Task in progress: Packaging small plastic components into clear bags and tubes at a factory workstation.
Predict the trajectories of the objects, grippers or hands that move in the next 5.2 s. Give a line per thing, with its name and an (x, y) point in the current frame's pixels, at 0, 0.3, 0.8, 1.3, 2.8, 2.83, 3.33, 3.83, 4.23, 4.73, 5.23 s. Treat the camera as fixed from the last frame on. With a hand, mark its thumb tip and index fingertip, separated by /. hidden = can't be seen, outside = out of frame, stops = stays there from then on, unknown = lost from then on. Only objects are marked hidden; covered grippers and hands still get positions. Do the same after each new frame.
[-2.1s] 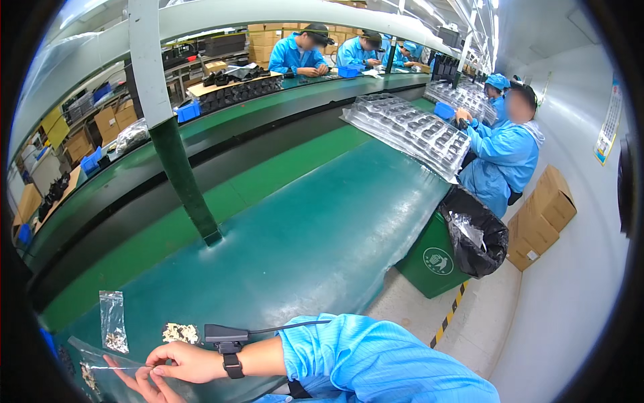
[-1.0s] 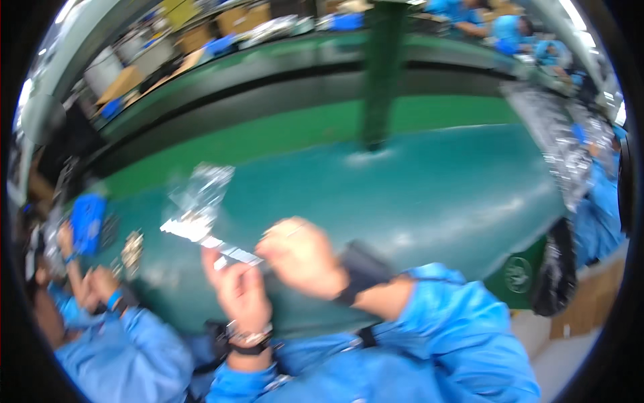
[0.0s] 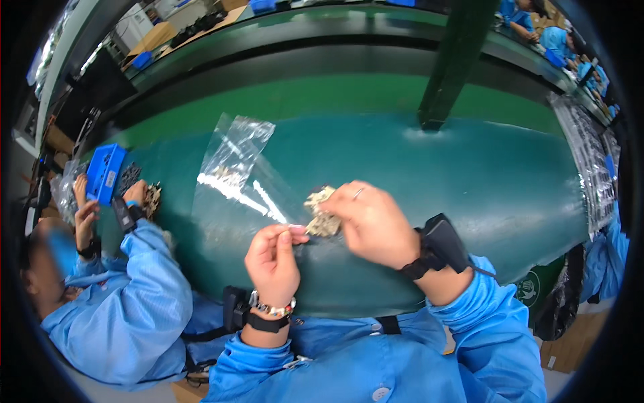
large clear plastic bag: (241, 186) (226, 204) (236, 187) (229, 189) (239, 180) (239, 179) (235, 178) (224, 197) (217, 211) (200, 231) (256, 274)
left hand: (287, 235)/(289, 231) (254, 242)/(257, 239) (271, 237)/(269, 226) (268, 237)/(266, 231) (282, 233)/(278, 228) (281, 232)/(277, 227) (274, 233)/(270, 226) (253, 249)/(244, 239) (241, 258)/(234, 247) (206, 269)/(198, 252) (296, 307)/(282, 311)
right hand: (337, 219)/(324, 212) (290, 257)/(291, 241) (290, 244)/(293, 236) (287, 248)/(290, 241) (290, 236)/(300, 230) (290, 237)/(300, 230) (293, 232)/(305, 225) (311, 230)/(314, 221) (345, 207)/(340, 204) (310, 236)/(304, 196) (353, 337)/(359, 262)

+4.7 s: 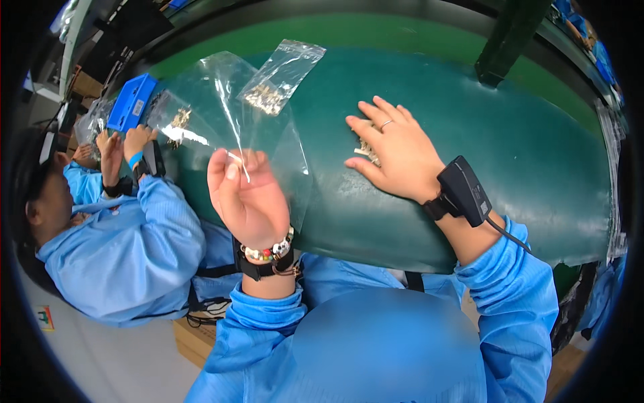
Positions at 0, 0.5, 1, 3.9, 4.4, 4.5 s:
large clear plastic bag: (233, 131) (299, 164) (490, 212) (503, 159) (503, 164) (501, 165)
left hand: (231, 176)/(225, 155) (337, 229)/(326, 218) (487, 265)/(530, 267) unknown
right hand: (356, 164)/(356, 119) (401, 282)/(434, 173) (490, 287)/(522, 253) (539, 209)/(535, 202) (535, 212)/(530, 206) (535, 211)/(530, 205)

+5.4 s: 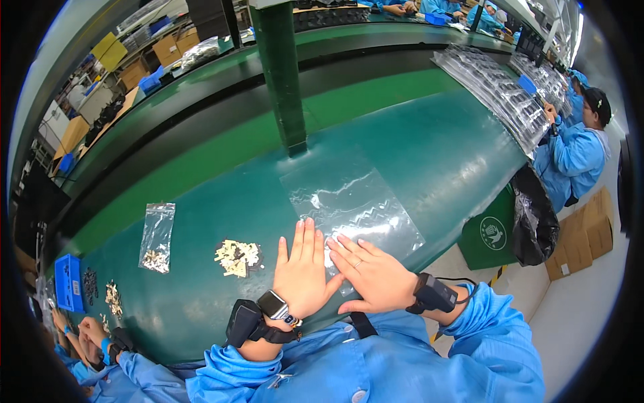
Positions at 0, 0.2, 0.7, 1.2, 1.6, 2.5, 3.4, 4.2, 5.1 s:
large clear plastic bag: (350, 210) (349, 210) (340, 206) (339, 197) (333, 208) (337, 218) (339, 230) (342, 221) (336, 231)
left hand: (342, 278)/(318, 235) (346, 281)/(317, 235) (353, 292)/(323, 245) (353, 296)/(329, 249) (345, 296)/(325, 253) (349, 279)/(340, 242) (322, 180)/(314, 163) (332, 182)/(313, 162) (341, 203)/(331, 185)
right hand: (341, 308)/(337, 255) (354, 294)/(359, 240) (376, 245)/(377, 208) (333, 235)/(322, 200) (332, 201)/(335, 166) (332, 193)/(339, 164) (341, 181)/(342, 170) (335, 179)/(331, 158) (343, 197)/(338, 181)

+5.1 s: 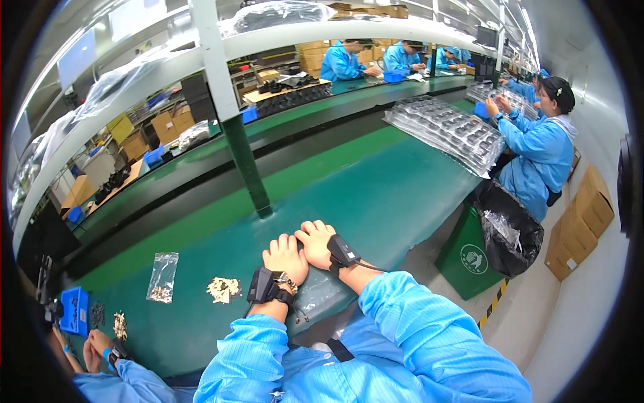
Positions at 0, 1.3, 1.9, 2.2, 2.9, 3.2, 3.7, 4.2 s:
large clear plastic bag: (302, 277) (312, 254) (312, 264) (303, 255) (305, 262) (307, 265) (311, 260) (304, 263)
left hand: (303, 254)/(294, 242) (322, 287)/(321, 273) (331, 302)/(331, 293) (329, 301)/(328, 294) (356, 339)/(355, 334) (353, 334)/(350, 329) (346, 323)/(337, 322) (322, 293)/(320, 289)
right hand: (304, 250)/(299, 238) (324, 278)/(322, 266) (335, 292)/(331, 280) (334, 283)/(320, 269) (322, 263)/(301, 256) (339, 255)/(321, 245) (333, 317)/(319, 299) (330, 231)/(327, 226)

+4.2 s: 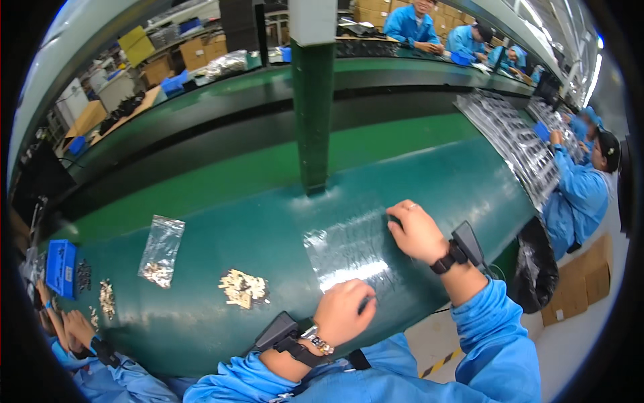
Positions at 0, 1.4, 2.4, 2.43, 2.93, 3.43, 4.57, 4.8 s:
right hand: (395, 225)/(392, 215) (383, 199)/(381, 192) (377, 198)/(379, 192) (377, 199)/(380, 194) (368, 201)/(373, 199) (368, 201)/(373, 200) (375, 198)/(376, 195) (369, 196)/(376, 192)

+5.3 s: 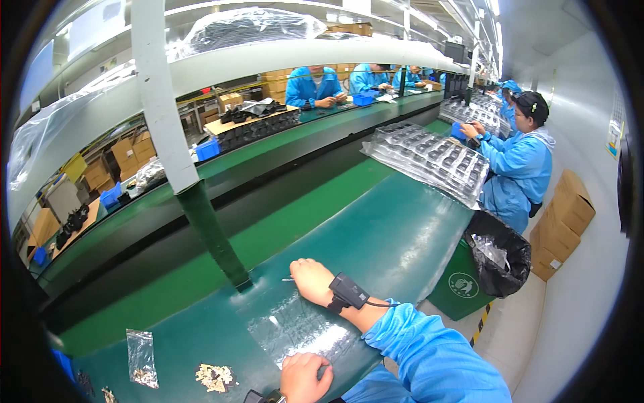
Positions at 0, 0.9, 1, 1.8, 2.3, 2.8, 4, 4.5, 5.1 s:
large clear plastic bag: (300, 327) (303, 330) (301, 330) (301, 331) (298, 333) (296, 334) (295, 342) (300, 338) (306, 336)
left hand: (330, 373)/(324, 370) (329, 373)/(324, 370) (330, 372)/(327, 370) outside unknown
right hand: (297, 277)/(298, 275) (301, 287)/(300, 286) (302, 290)/(300, 287) (310, 273)/(310, 275) (313, 273)/(312, 274) (311, 272)/(311, 274) (307, 273)/(307, 275) (313, 271)/(314, 273) (305, 281)/(305, 281)

